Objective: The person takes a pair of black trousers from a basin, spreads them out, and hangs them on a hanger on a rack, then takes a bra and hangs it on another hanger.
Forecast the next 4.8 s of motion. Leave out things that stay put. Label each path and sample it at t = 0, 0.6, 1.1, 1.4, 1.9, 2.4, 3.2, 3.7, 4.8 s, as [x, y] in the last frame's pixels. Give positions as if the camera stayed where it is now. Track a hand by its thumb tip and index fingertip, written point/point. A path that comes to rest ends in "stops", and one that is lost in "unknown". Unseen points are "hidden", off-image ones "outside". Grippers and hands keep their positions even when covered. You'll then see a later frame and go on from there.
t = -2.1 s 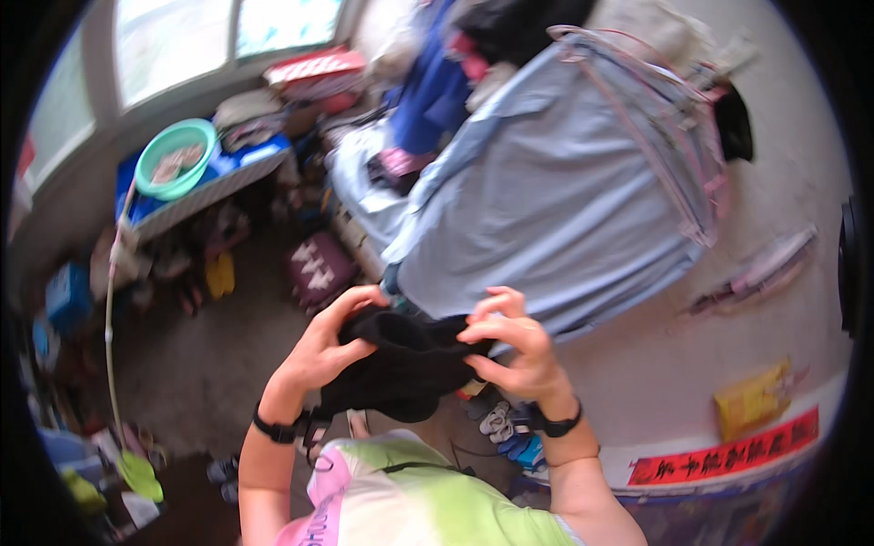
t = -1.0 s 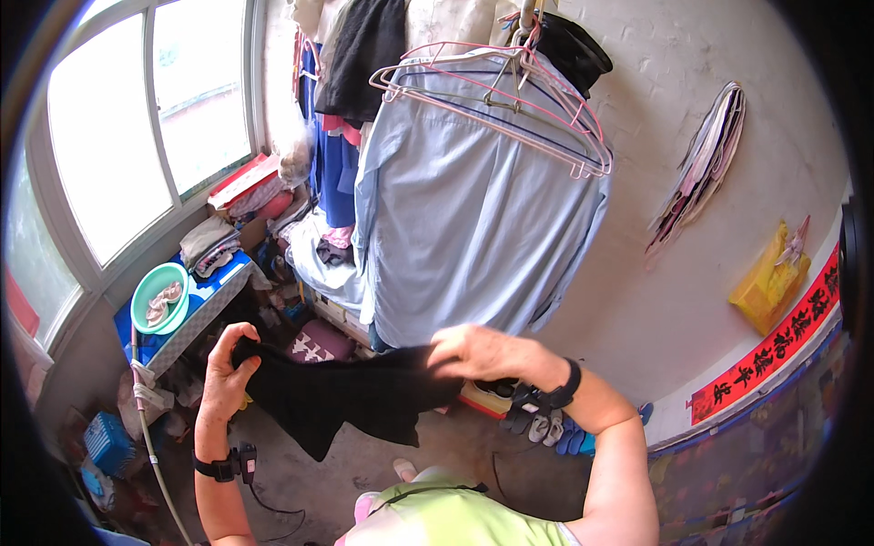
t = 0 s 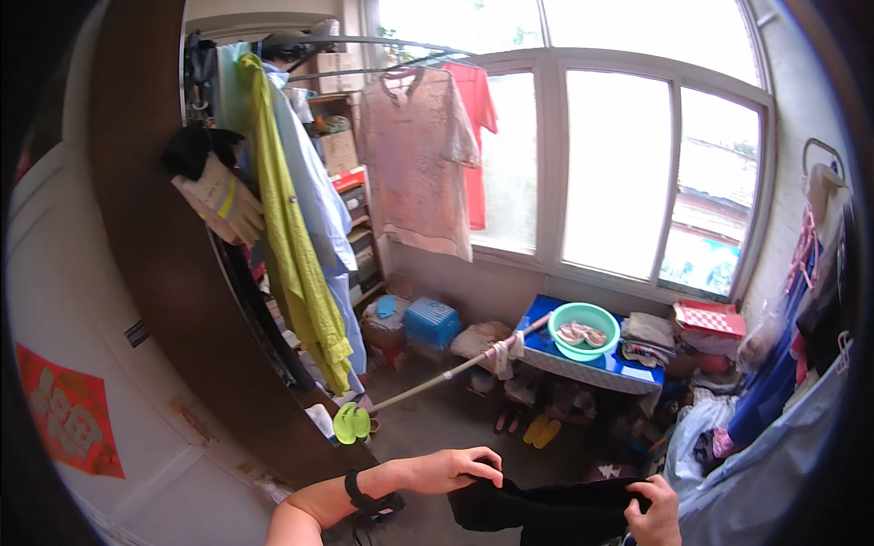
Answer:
black trousers: [560, 513] [548, 485] [572, 485] [565, 494] [574, 537] [560, 516] [580, 544] [587, 534] [634, 543]
left hand: [472, 486]/[499, 486] [464, 473]/[476, 470] [521, 429]/[536, 420] [505, 418]/[526, 417] [573, 470]/[598, 470] [562, 470]/[583, 470] [581, 486]/[605, 487] [596, 486]/[620, 488] [709, 485]/[706, 478]
right hand: [635, 504]/[633, 488] [631, 467]/[626, 441] [650, 510]/[656, 498] [610, 532]/[627, 522] unknown

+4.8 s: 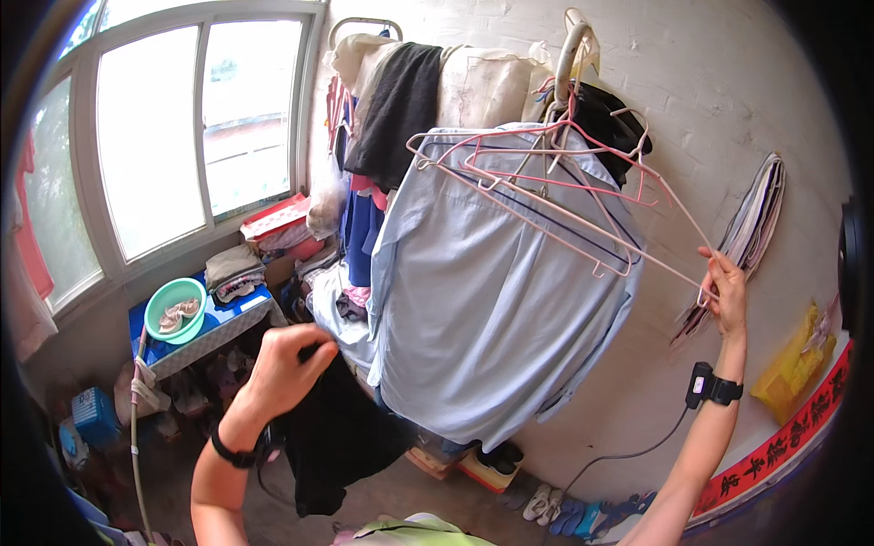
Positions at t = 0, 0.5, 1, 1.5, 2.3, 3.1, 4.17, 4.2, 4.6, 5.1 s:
black trousers: [335, 437] [378, 297] [394, 264] [410, 278] [417, 265] [398, 261] [223, 421] [218, 418] [182, 416] [162, 438]
pale pink hanger: [608, 218] [600, 216] [607, 222] [621, 212] [609, 220] [634, 357] [320, 348] [313, 345] [257, 333] [177, 315]
bright pink hanger: [553, 161] [553, 161] [547, 161] [551, 158] [548, 153] [543, 157] [443, 157] [443, 157] hidden hidden
left hand: [334, 347]/[324, 345] [408, 162]/[411, 147] [445, 159]/[444, 162] [455, 167]/[450, 164] [437, 151]/[431, 149] [414, 146]/[414, 138] [189, 347]/[207, 328] [182, 346]/[200, 327] [161, 364]/[164, 355] [109, 358]/[110, 360]
right hand: [713, 256]/[700, 250] [705, 258]/[692, 249] [700, 274]/[690, 265] [717, 249]/[707, 242] [716, 239]/[709, 228] [719, 407]/[712, 406] [413, 358]/[401, 345] [402, 353]/[389, 342] [337, 306]/[330, 299] [245, 424]/[225, 402]

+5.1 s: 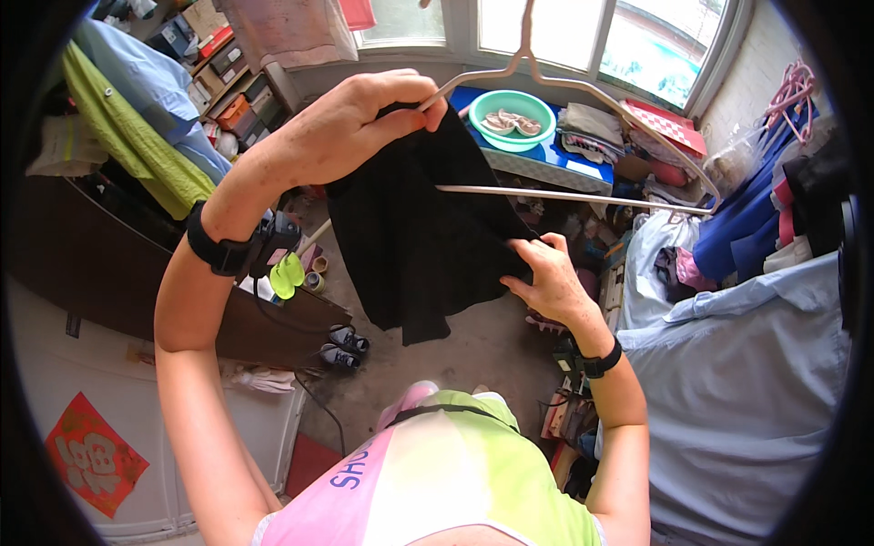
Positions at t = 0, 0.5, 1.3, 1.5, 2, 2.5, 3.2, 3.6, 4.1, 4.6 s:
black trousers: [417, 232] [441, 253] [454, 246] [436, 234] [461, 237] [453, 253] [473, 223] [448, 198] [365, 170] [348, 51]
pale pink hanger: [546, 136] [422, 169] [448, 134] [443, 134] [441, 126] [475, 158] [484, 99] [484, 90] [363, 72] outside
left hand: [426, 118]/[426, 121] [335, 193]/[335, 193] [361, 175]/[364, 177] [359, 161]/[359, 155] [330, 200]/[333, 202] [346, 177]/[343, 170] [332, 168]/[336, 149] [304, 135]/[315, 131] [229, 166]/[230, 167] [290, 184]/[281, 169]
right hand: [510, 282]/[514, 248] [593, 258]/[601, 234] [600, 196]/[616, 169] [583, 178]/[583, 152] [592, 156]/[584, 131] [580, 197]/[563, 176] [597, 125]/[587, 111] [604, 163]/[599, 149] [501, 91]/[486, 76] outside

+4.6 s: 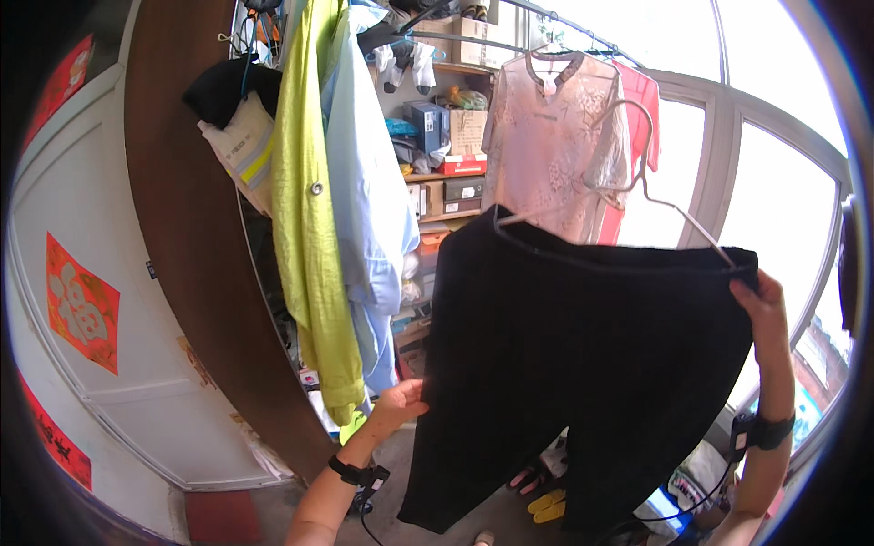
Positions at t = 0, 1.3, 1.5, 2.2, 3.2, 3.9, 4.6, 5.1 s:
black trousers: [574, 355] [495, 147] [504, 163] [506, 254] [436, 268] [322, 210] [439, 168] [432, 200]
pale pink hanger: [628, 212] [491, 30] hidden hidden hidden hidden hidden hidden
left hand: [428, 407]/[432, 382] [388, 305]/[385, 302] [404, 308]/[400, 309] [486, 353]/[486, 347] [454, 391]/[440, 381] [385, 435]/[387, 442] [423, 216]/[415, 241] [434, 237]/[416, 252]
right hand: [730, 283]/[726, 274] [546, 39]/[553, 42] [562, 52]/[557, 51] [524, 365]/[524, 370] [479, 440]/[481, 435] [449, 368]/[441, 367] [466, 180]/[447, 181] [453, 206]/[443, 216]

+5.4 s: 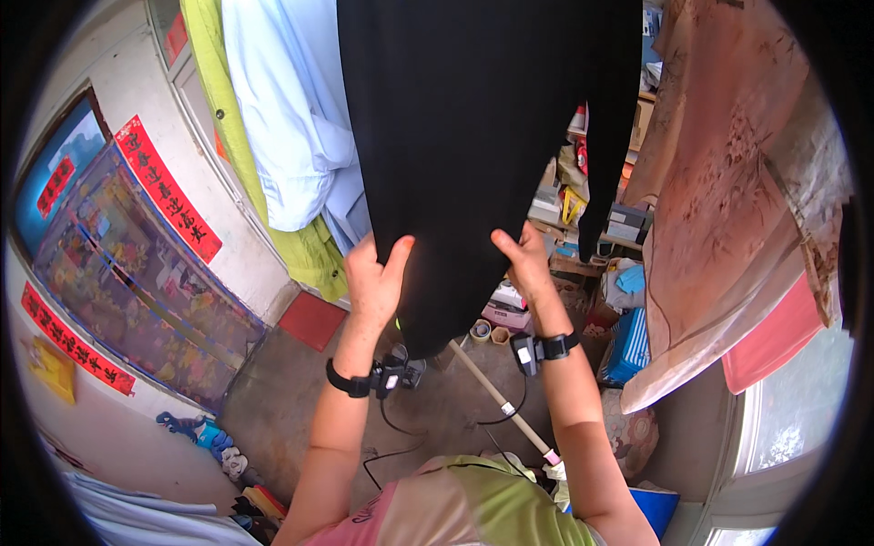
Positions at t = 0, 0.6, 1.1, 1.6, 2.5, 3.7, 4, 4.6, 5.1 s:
black trousers: [471, 116] [430, 171] [427, 189] [433, 197] [453, 207] [466, 46] [475, 34] [417, 10] [397, 23]
left hand: [406, 236]/[398, 229] [406, 312]/[399, 294] [381, 308]/[376, 311] [383, 309]/[384, 306] [390, 338]/[393, 338] [573, 150]/[540, 113] [572, 62]/[559, 92] [476, 40]/[479, 75] [466, 31]/[484, 62]
right hand: [493, 233]/[492, 214] [494, 73]/[520, 55] [436, 352]/[428, 329] [453, 371]/[447, 356] [463, 334]/[459, 336] [555, 185]/[564, 166] [614, 139]/[624, 120] [583, 95]/[604, 71] [577, 95]/[594, 72]

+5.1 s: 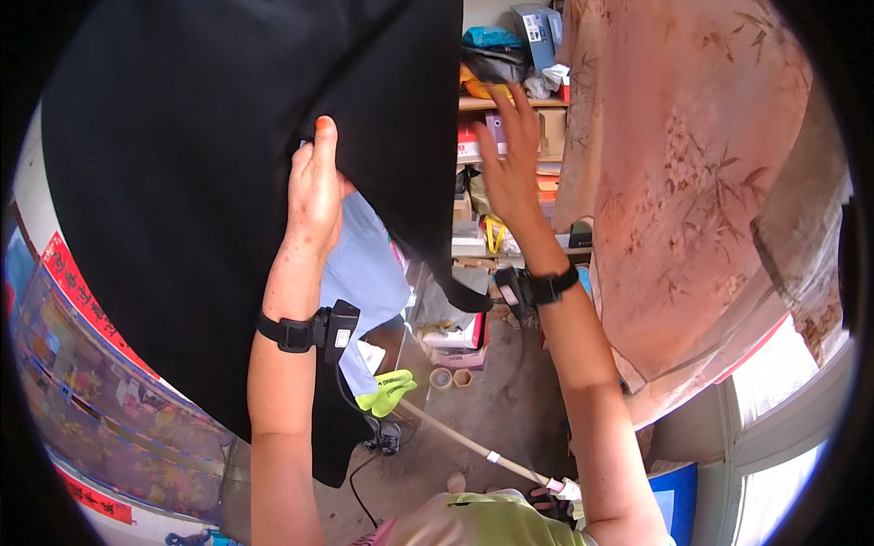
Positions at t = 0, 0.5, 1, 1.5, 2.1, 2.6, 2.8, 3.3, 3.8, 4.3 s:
black trousers: [246, 123] [240, 184] [244, 182] [235, 188] [297, 232] [312, 265] [269, 258] [374, 133] [416, 99] [480, 100]
left hand: [324, 111]/[357, 139] [314, 121]/[359, 130] [323, 117]/[365, 132] [315, 118]/[353, 143] [486, 288]/[467, 243] [520, 379]/[519, 381] [513, 384]/[513, 389] [513, 383]/[512, 388] [454, 471]/[446, 450] [465, 455]/[451, 427]
right hand: [476, 140]/[491, 107] [490, 355]/[494, 350] [433, 277]/[426, 239] [514, 243]/[516, 226] [532, 335]/[529, 334] [572, 363]/[572, 364] [567, 369]/[572, 375] [565, 358]/[568, 357] [534, 379]/[530, 374] [462, 431]/[475, 411]

